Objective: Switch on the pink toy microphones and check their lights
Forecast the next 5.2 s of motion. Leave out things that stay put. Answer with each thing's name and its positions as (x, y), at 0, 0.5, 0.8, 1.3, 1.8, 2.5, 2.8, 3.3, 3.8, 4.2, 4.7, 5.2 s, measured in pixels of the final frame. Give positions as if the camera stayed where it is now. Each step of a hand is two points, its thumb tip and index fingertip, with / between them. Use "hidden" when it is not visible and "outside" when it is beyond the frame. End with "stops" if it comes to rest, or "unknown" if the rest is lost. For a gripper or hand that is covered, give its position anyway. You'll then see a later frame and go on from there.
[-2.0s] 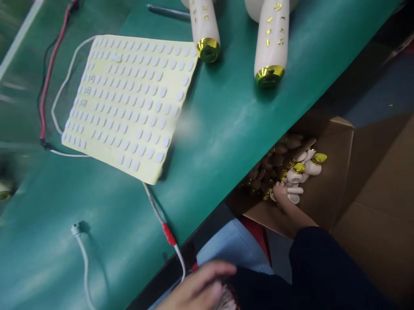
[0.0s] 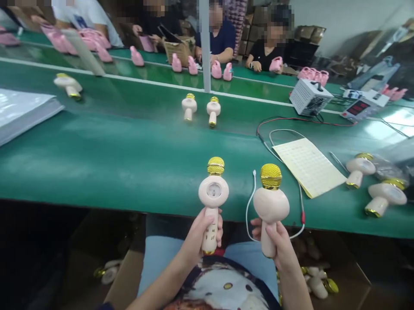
pink toy microphone with gold head: (213, 203) (203, 199) (196, 195) (182, 189) (198, 206) (203, 207) (203, 209) (205, 206) (206, 205) (201, 221) stops
pink toy microphone with gold head: (271, 209) (267, 201) (264, 195) (260, 186) (229, 211) (231, 209) (230, 210) (234, 206) (234, 208) (236, 219) (242, 223) (243, 221)

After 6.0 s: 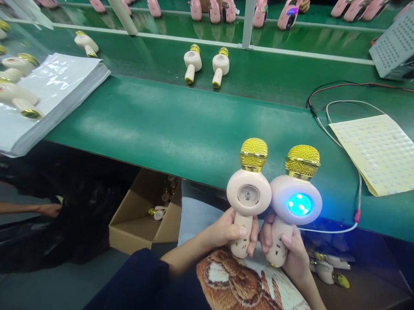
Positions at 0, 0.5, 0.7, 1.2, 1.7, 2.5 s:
pink toy microphone with gold head: (248, 199) (248, 199) (248, 199) (243, 194) (251, 193) (254, 181)
pink toy microphone with gold head: (294, 206) (293, 207) (293, 205) (294, 207) (298, 204) (328, 197)
left hand: (249, 233)/(255, 238) (248, 230)/(253, 231) (248, 225)/(252, 227) (239, 211)/(252, 212) (229, 197)/(249, 217) (236, 202)/(232, 196)
right hand: (282, 236)/(267, 225) (283, 235)/(269, 223) (284, 234)/(269, 222) (292, 233)/(274, 222) (311, 225)/(296, 234) (301, 226)/(297, 222)

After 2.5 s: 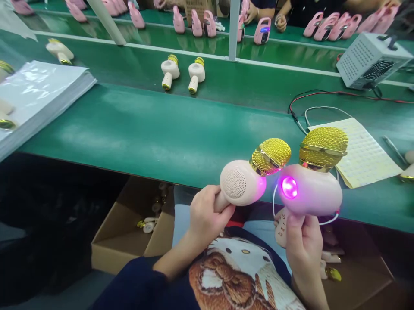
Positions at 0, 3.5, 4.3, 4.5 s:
pink toy microphone with gold head: (245, 181) hidden (240, 249) (195, 190)
pink toy microphone with gold head: (309, 189) hidden hidden (345, 221)

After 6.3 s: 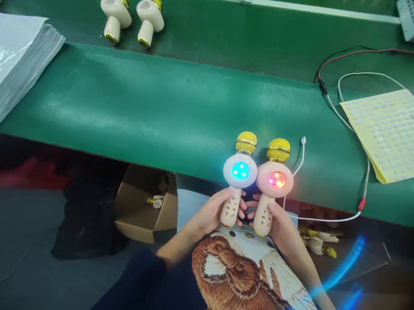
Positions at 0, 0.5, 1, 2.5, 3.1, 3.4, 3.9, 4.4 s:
pink toy microphone with gold head: (238, 179) (240, 179) (240, 180) (234, 181) (239, 173) (239, 169) (242, 166) (241, 163)
pink toy microphone with gold head: (273, 187) (274, 186) (274, 186) (270, 187) (275, 174) (275, 169) stops
white charging cable with red tape: (303, 219) (303, 219) (303, 219) (303, 219) (303, 219) (303, 219) (297, 216) (321, 231)
left hand: (235, 190)/(245, 196) (240, 195)/(246, 194) (242, 203)/(244, 196) (235, 202)/(235, 199) (237, 185)/(246, 186) (240, 182)/(246, 181) (244, 176)/(247, 180) (241, 163)/(253, 175)
right hand: (266, 203)/(254, 199) (266, 204)/(256, 199) (264, 207)/(258, 201) (264, 211)/(257, 199) (275, 186)/(261, 187) (270, 182)/(261, 180) (305, 147)/(302, 158) (278, 220)/(268, 231)

